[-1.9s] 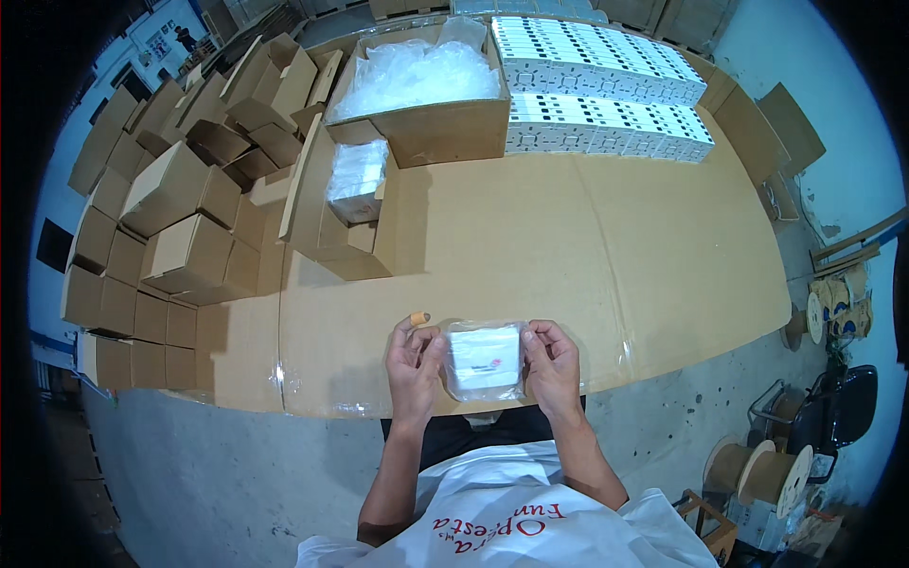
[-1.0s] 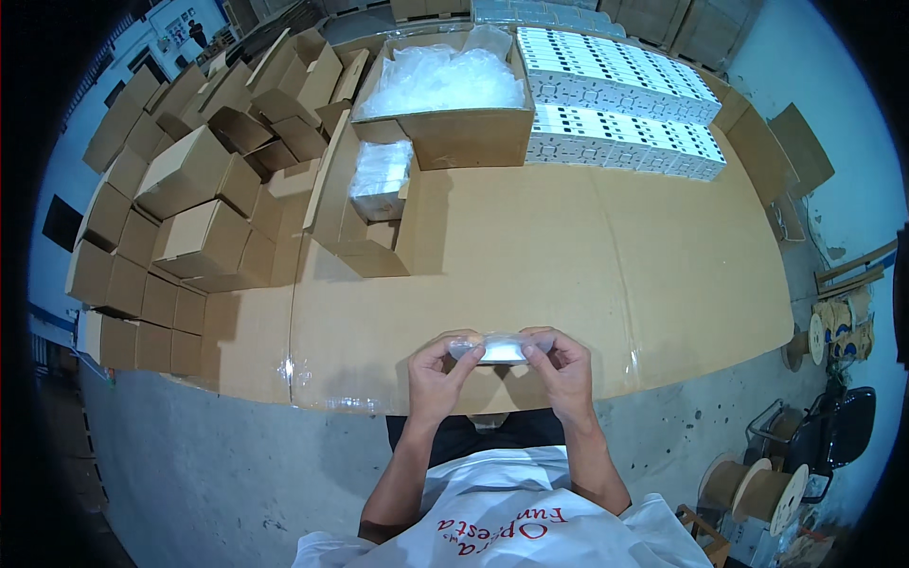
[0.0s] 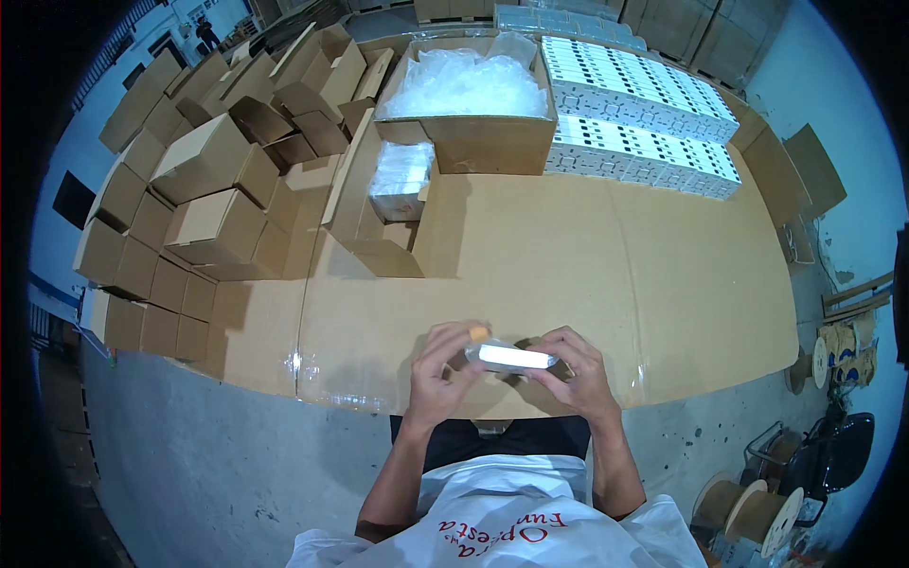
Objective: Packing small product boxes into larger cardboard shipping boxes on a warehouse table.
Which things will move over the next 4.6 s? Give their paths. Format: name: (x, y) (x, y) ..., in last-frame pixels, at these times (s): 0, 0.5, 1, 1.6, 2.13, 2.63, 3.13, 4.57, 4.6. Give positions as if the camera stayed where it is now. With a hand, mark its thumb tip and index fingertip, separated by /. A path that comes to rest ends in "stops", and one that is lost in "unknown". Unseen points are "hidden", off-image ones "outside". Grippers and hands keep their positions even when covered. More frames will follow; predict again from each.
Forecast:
small white box in bubble bag: (513, 358) (506, 340) (382, 196) (384, 220) (385, 215) (399, 218) (398, 201) stops
left hand: (488, 356)/(481, 332) (470, 367)/(441, 327) (400, 286)/(325, 274) (397, 285)/(333, 272) (395, 289)/(330, 274) (396, 285)/(333, 273) (413, 275)/(346, 259) (566, 318)/(566, 293) (564, 321)/(566, 296)
right hand: (528, 372)/(533, 350) (522, 358)/(515, 334) (387, 203)/(383, 182) (380, 212)/(366, 206) (375, 215)/(371, 203) (402, 223)/(403, 200) (386, 202)/(380, 176) (745, 171)/(751, 155) (755, 159)/(761, 142)

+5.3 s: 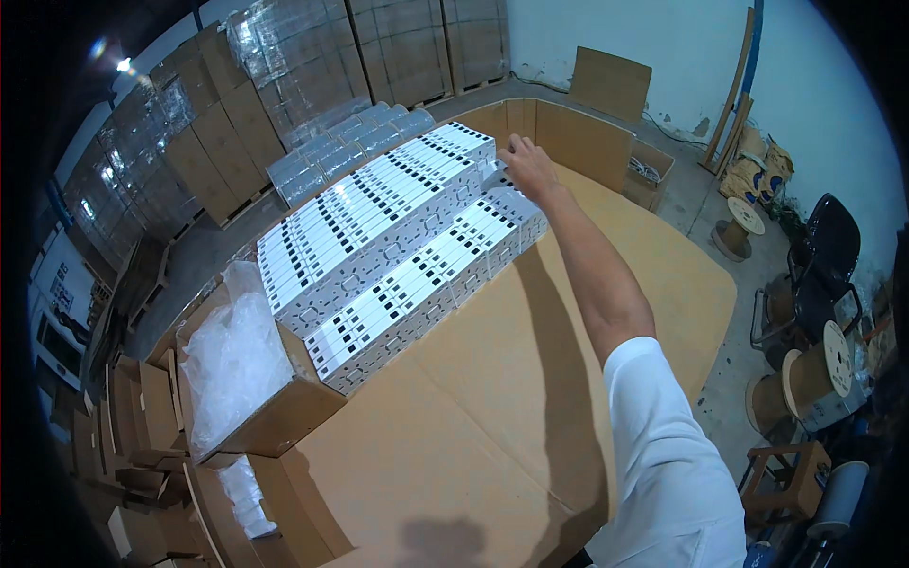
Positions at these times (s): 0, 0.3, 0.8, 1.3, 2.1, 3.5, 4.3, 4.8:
small white product box with red logo: (498, 169) (484, 254) outside outside stops
right hand: (507, 165)/(501, 160) (498, 279)/(485, 263) outside outside outside outside outside outside

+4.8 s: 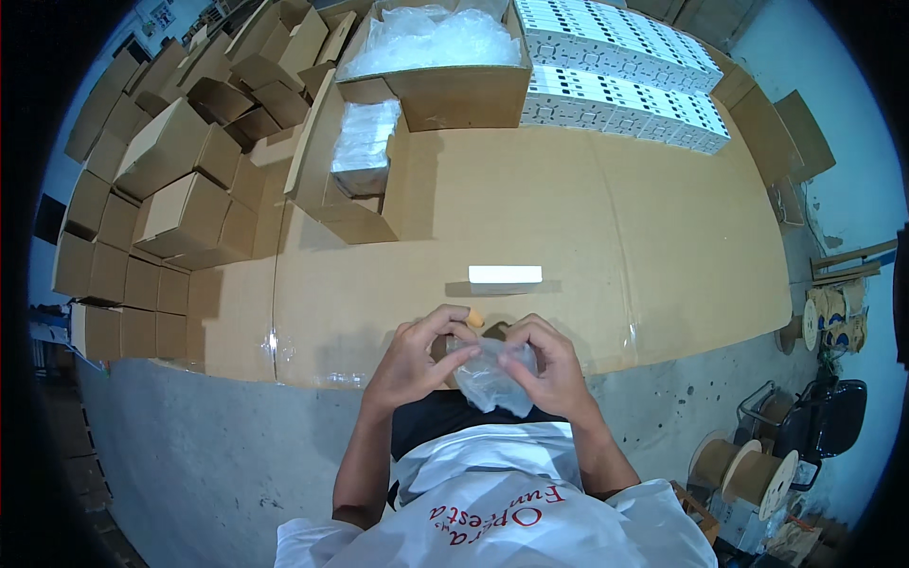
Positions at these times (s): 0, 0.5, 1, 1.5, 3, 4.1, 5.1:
small white product box with red logo: (504, 278) (504, 278) (504, 278) (504, 278) (503, 340) (476, 330) (484, 335)
clear bubble bag: (493, 375) (487, 381) (485, 373) (480, 375) (479, 371) (474, 343) (484, 336)
left hand: (472, 352)/(466, 319) (473, 378)/(471, 343) (476, 395)/(468, 347) (462, 381)/(462, 344) (464, 367)/(459, 337) (427, 325)/(439, 302) (464, 342)/(459, 319)
right hand: (504, 356)/(510, 343) (514, 385)/(525, 371) (507, 386)/(489, 368) (511, 370)/(514, 335) (530, 334)/(542, 320) (519, 337)/(521, 328) (508, 349)/(511, 320)

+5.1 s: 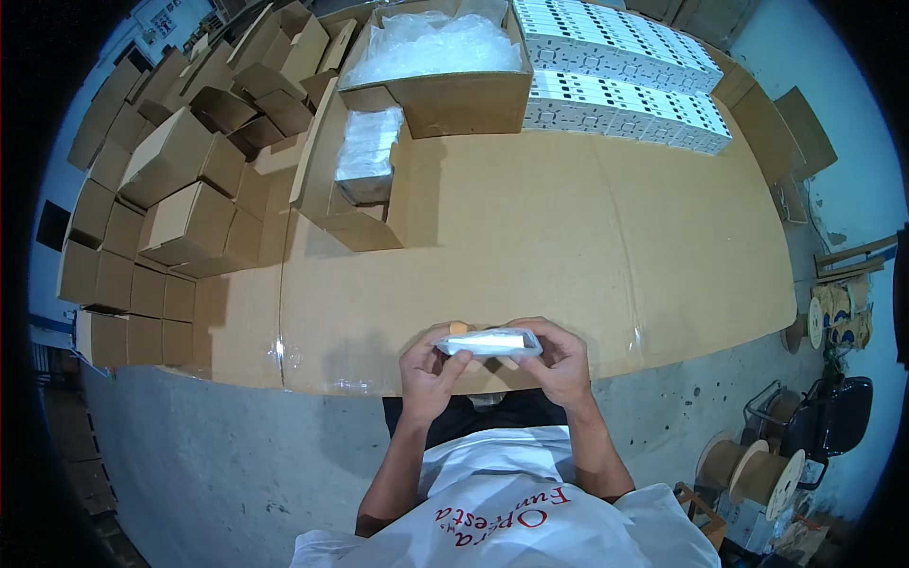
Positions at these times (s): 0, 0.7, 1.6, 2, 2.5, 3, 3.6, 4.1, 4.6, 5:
small white product box with red logo: (487, 342) (474, 357) (344, 193) (347, 207) (356, 195) (361, 181) stops
clear bubble bag: (487, 344) (478, 352) (350, 190) (351, 206) (357, 195) (361, 181) stops
small white product box with red logo: hidden hidden hidden hidden hidden hidden hidden (718, 56) (699, 114) (536, 241)
left hand: (467, 351)/(461, 328) (415, 336)/(425, 333) (369, 274)/(301, 270) (368, 271)/(302, 266) (377, 259)/(311, 253) (477, 332)/(464, 296) (540, 268)/(539, 242) (579, 246)/(601, 254) (626, 194)/(624, 203) (550, 244)/(541, 225)
right hand: (510, 357)/(513, 328) (488, 373)/(487, 351) (351, 202)/(343, 185) (351, 212)/(349, 198) (355, 198)/(342, 172) (558, 325)/(566, 291) (751, 89)/(753, 70) (735, 61)/(732, 50) (730, 124)/(737, 105) (584, 261)/(603, 235)

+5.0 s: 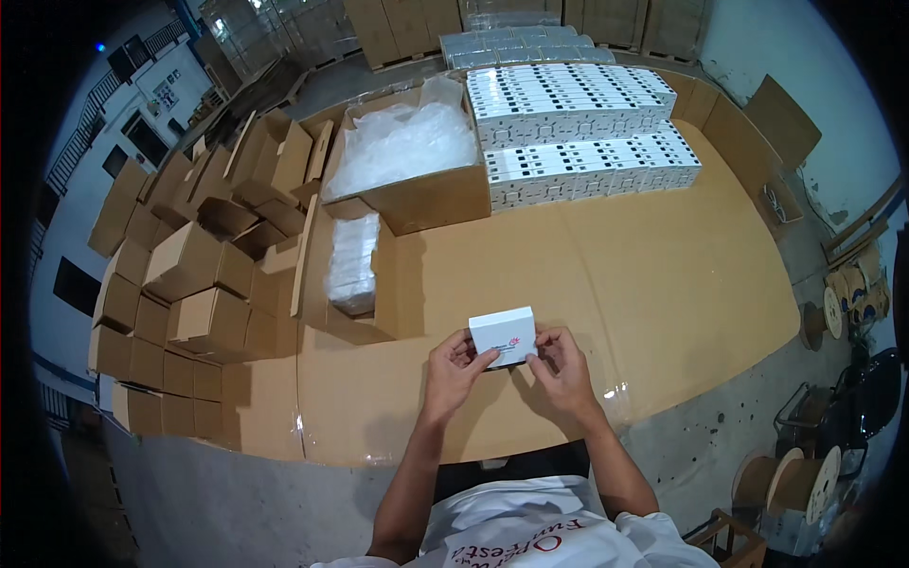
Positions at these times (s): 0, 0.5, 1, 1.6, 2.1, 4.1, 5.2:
small white product box with red logo: (503, 337) (479, 364) (485, 368) (485, 368) (485, 368) (485, 368) (490, 358)
clear bubble bag: hidden hidden hidden (373, 113) (362, 320) (445, 461) (448, 439)
left hand: (494, 350)/(489, 333) (440, 396)/(418, 360) (343, 335)/(339, 316) (358, 105)/(354, 95) (315, 324)/(304, 294) (438, 456)/(432, 436) (437, 457)/(436, 434)
right hand: (524, 362)/(537, 338) (475, 390)/(478, 361) (520, 398)/(526, 363) (533, 374)/(536, 342) (517, 434)/(524, 408) (469, 449)/(473, 448) (494, 387)/(498, 373)

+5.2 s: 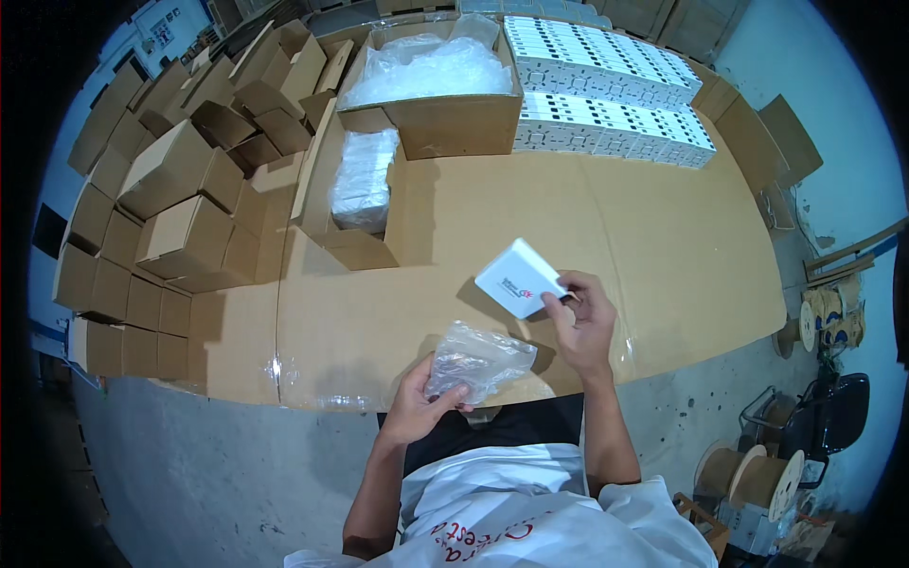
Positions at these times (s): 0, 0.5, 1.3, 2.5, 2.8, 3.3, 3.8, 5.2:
small white product box with red logo: (520, 278) (519, 315) (491, 341) (475, 337) (475, 350) (474, 346) (467, 363) (353, 227)
clear bubble bag: (479, 364) (472, 362) (464, 373) (470, 368) (476, 358) (472, 349) (451, 368) (319, 238)
left hand: (464, 386)/(463, 358) (465, 385)/(462, 357) (464, 385)/(460, 358) (429, 350)/(419, 320) (424, 349)/(412, 325) (428, 345)/(407, 313) (418, 355)/(425, 360) (370, 276)/(291, 274)
right hand: (544, 300)/(552, 282) (552, 332)/(568, 317) (521, 340)/(533, 325) (510, 349)/(512, 340) (522, 345)/(524, 341) (519, 338)/(522, 333) (491, 361)/(488, 354) (349, 241)/(347, 221)

